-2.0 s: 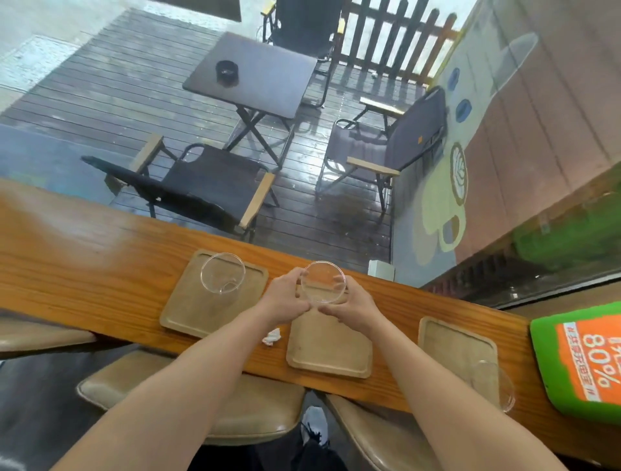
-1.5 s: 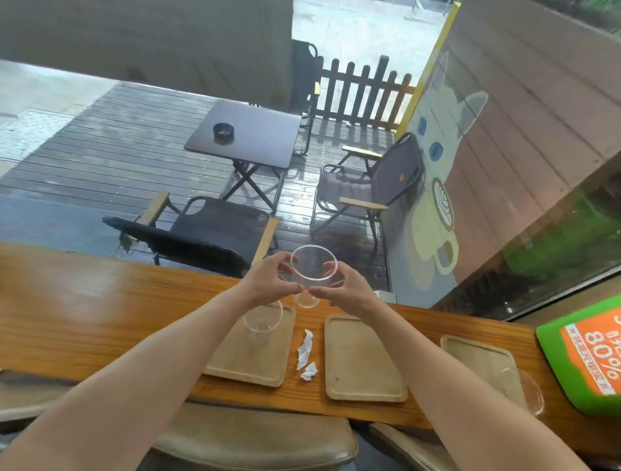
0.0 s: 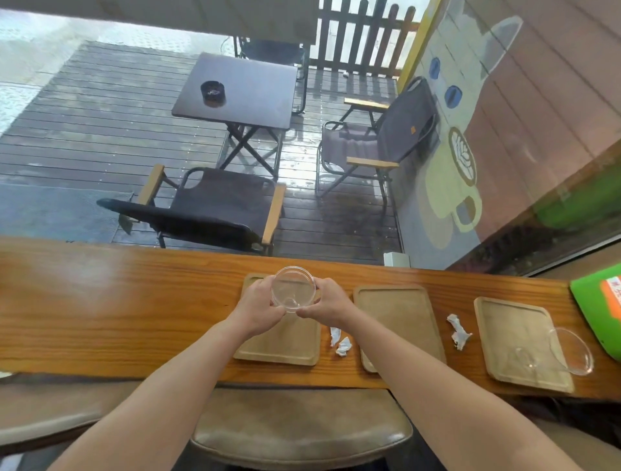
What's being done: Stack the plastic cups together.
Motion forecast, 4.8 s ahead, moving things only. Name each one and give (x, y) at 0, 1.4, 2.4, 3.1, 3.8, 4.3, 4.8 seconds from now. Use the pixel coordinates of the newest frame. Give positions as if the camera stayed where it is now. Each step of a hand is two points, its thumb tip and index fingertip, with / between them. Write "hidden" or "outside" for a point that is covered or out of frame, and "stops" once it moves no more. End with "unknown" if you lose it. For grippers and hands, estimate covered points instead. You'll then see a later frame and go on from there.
clear plastic cup: (555, 353) (555, 353) (557, 351) (498, 292) (325, 259) (295, 273) (291, 286)
left hand: (288, 306)/(286, 278) (522, 349)/(520, 342) (535, 364)/(532, 339) (474, 307)/(471, 288) (316, 283)/(306, 262) (296, 292)/(283, 274) (286, 303)/(279, 280)
right hand: (292, 312)/(299, 288) (560, 386)/(558, 389) (546, 369)/(563, 348) (482, 313)/(495, 289) (318, 287)/(330, 257) (294, 295)/(305, 263) (290, 303)/(299, 281)

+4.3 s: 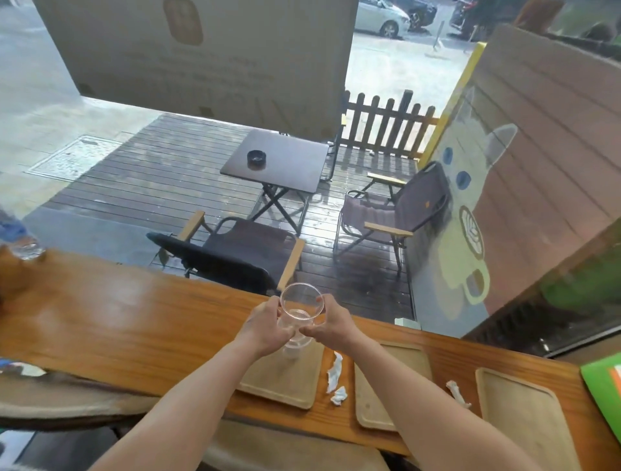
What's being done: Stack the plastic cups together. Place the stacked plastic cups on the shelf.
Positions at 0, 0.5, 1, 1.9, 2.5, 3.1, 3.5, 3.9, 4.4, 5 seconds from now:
clear plastic cup: (294, 335) (294, 335) (294, 335) (305, 324) (528, 417) outside outside outside outside outside
clear plastic cup: (293, 339) (293, 339) (293, 339) (305, 327) (525, 421) outside outside outside outside outside
clear plastic cup: (301, 308) (297, 322) (293, 325) (305, 321) (531, 412) outside outside outside outside outside
left hand: (300, 326)/(291, 309) (290, 338)/(287, 317) (292, 343)/(291, 318) (306, 345)/(299, 317) (524, 451)/(512, 399) outside outside outside outside outside
right hand: (297, 328)/(311, 302) (294, 337)/(304, 319) (289, 345)/(300, 322) (293, 339)/(311, 316) (515, 445)/(532, 407) outside outside outside outside outside

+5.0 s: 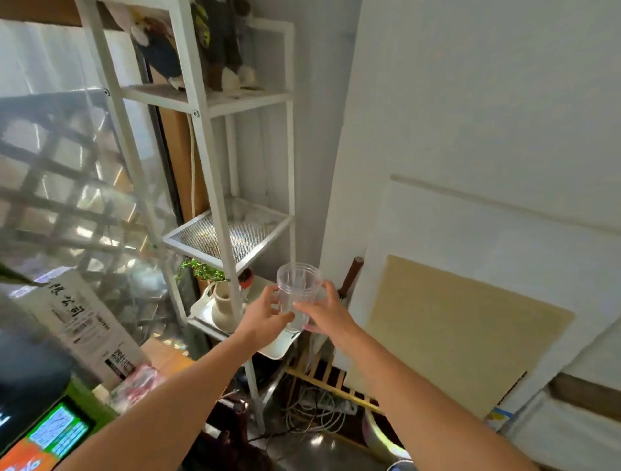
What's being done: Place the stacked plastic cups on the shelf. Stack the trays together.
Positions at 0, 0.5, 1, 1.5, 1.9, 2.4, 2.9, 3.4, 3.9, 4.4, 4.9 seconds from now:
clear plastic cup: (298, 292) (300, 279) (284, 294) (282, 294) (278, 302) (277, 307) (276, 305) (277, 308) (277, 308) hidden hidden
clear plastic cup: (298, 296) (300, 282) (285, 296) (282, 295) (278, 303) (277, 308) (277, 306) (277, 310) (277, 310) hidden hidden
clear plastic cup: (298, 287) (299, 275) (284, 291) (281, 292) (277, 300) (277, 306) (276, 304) (277, 306) (277, 306) hidden hidden
left hand: (294, 313)/(285, 289) (297, 298)/(287, 273) (286, 313)/(270, 290) (289, 304)/(275, 289) (288, 312)/(271, 299) (279, 318)/(265, 306) (279, 317)/(262, 305) (272, 326)/(262, 327) outside unknown
right hand: (291, 303)/(309, 282) (296, 288)/(307, 272) (280, 300)/(291, 285) (285, 309)/(288, 287) (288, 315)/(284, 293) (288, 318)/(281, 297) (292, 315)/(286, 295) (281, 321)/(284, 321) outside outside outside

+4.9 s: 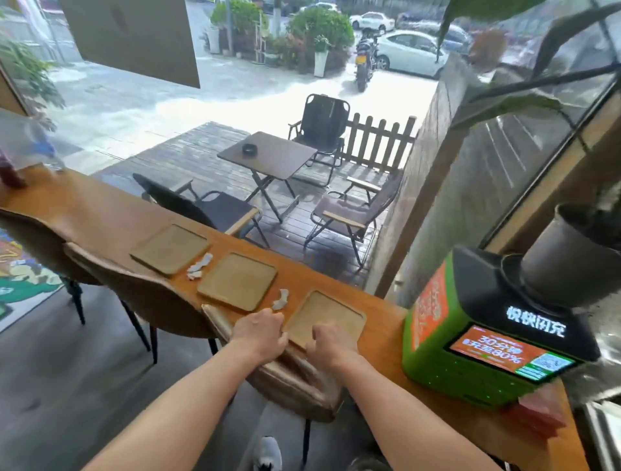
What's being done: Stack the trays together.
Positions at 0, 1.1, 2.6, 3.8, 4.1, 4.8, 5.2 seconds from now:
square wooden tray: (238, 281) (238, 281) (237, 278) (180, 237) (175, 245) (176, 255) (179, 254)
left hand: (291, 329)/(280, 328) (212, 261)/(208, 261) (225, 256)/(220, 260) (158, 215)/(157, 219) (151, 228)/(152, 227) (147, 237)/(150, 239) (148, 235)/(155, 236)
right hand: (308, 341)/(312, 338) (230, 263)/(240, 264) (254, 270)/(270, 288) (191, 232)/(199, 242) (181, 230)/(200, 248) (185, 240)/(202, 255) (186, 243)/(196, 253)

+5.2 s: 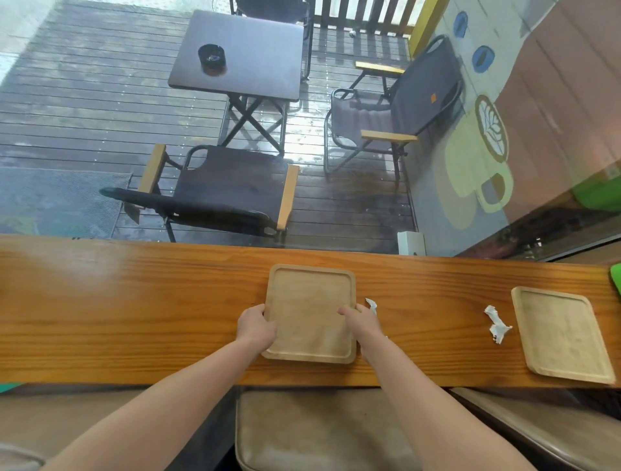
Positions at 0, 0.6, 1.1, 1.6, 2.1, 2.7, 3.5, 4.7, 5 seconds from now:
square wooden tray: (562, 334) (562, 334) (562, 334) (562, 334) (562, 334) (563, 332) (567, 349) (341, 307) (326, 312)
left hand: (273, 320)/(275, 311) (272, 321)/(266, 308) (335, 288)/(327, 274) (496, 340)/(498, 332) (566, 355)/(562, 354) (542, 349)/(519, 338) (562, 348)/(525, 330) (325, 321)/(299, 302) (308, 324)/(289, 311)
right hand: (340, 309)/(346, 307) (350, 320)/(351, 310) (388, 307)/(382, 312) (539, 355)/(531, 354) (616, 370)/(607, 372) (593, 356)/(607, 357) (598, 362)/(604, 381) (373, 318)/(384, 323) (359, 325)/(364, 326)

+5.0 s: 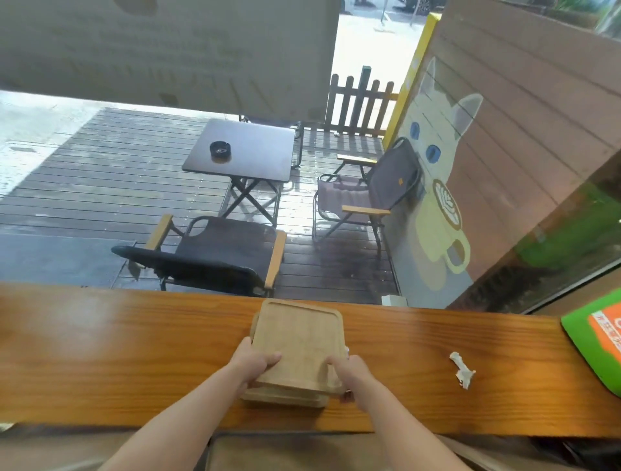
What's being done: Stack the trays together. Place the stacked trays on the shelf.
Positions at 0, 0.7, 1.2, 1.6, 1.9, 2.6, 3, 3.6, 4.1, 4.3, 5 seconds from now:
square wooden tray: (286, 361) (286, 361) (286, 361) (288, 364) (286, 369) (399, 380) outside outside outside outside outside
square wooden tray: (286, 365) (286, 365) (286, 365) (288, 367) (286, 372) (398, 385) outside outside outside outside outside
square wooden tray: (299, 348) (285, 352) (287, 355) (286, 354) (284, 358) (409, 386) outside outside outside outside outside
left hand: (281, 356)/(266, 347) (261, 364)/(251, 359) (253, 361)/(246, 364) (262, 345)/(248, 359) (268, 339)/(247, 360) (405, 361)/(368, 370) outside unknown
right hand: (328, 359)/(334, 363) (312, 369)/(324, 367) (313, 366)/(337, 363) (311, 355)/(330, 363) (301, 346)/(330, 366) (438, 396)/(449, 403) outside unknown

